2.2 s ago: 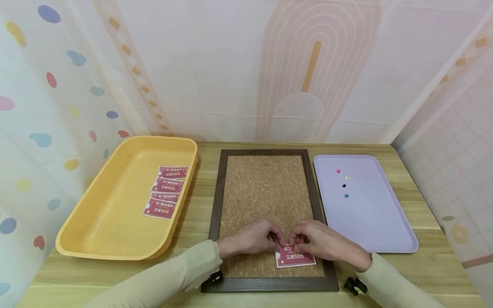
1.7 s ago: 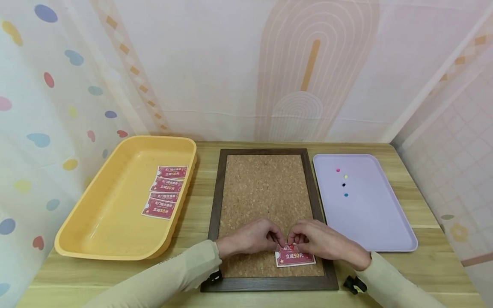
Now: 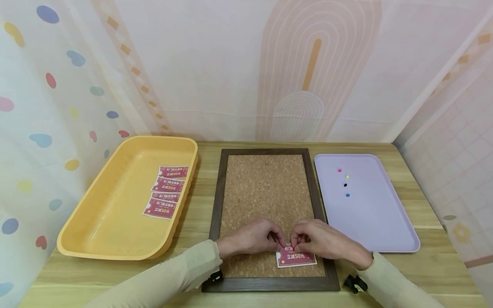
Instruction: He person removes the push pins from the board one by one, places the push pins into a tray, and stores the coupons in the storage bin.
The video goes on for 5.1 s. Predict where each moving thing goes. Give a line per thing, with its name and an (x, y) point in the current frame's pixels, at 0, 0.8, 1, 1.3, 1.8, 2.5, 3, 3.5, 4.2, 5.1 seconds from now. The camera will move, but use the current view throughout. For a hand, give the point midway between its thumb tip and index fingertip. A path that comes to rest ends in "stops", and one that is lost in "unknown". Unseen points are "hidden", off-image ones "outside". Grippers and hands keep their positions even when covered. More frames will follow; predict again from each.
red coupon with white border: (296, 255) (295, 252) (294, 249) (292, 246) (287, 232) (267, 215) (239, 205) (210, 195) (176, 196) (154, 203)
red push pin: (294, 248) (298, 239) (298, 233) (303, 221) (318, 209) (330, 202) (337, 199) (346, 196) (352, 197) (351, 196)
left hand: (269, 247) (270, 242) (270, 238) (270, 234) (263, 221) (244, 204) (215, 194) (185, 188) (153, 187) (135, 195)
right hand: (283, 247) (289, 237) (289, 232) (292, 220) (306, 208) (318, 203) (326, 199) (333, 196) (340, 196) (337, 195)

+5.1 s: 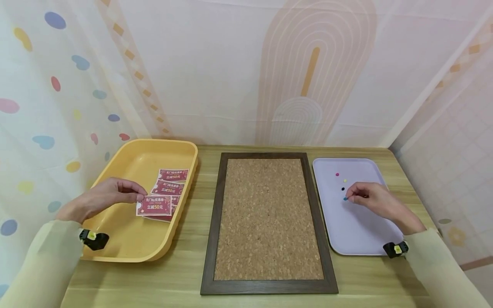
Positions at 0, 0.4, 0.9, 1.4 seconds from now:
red coupon with white border: (154, 205) (156, 210) (157, 213) (157, 216)

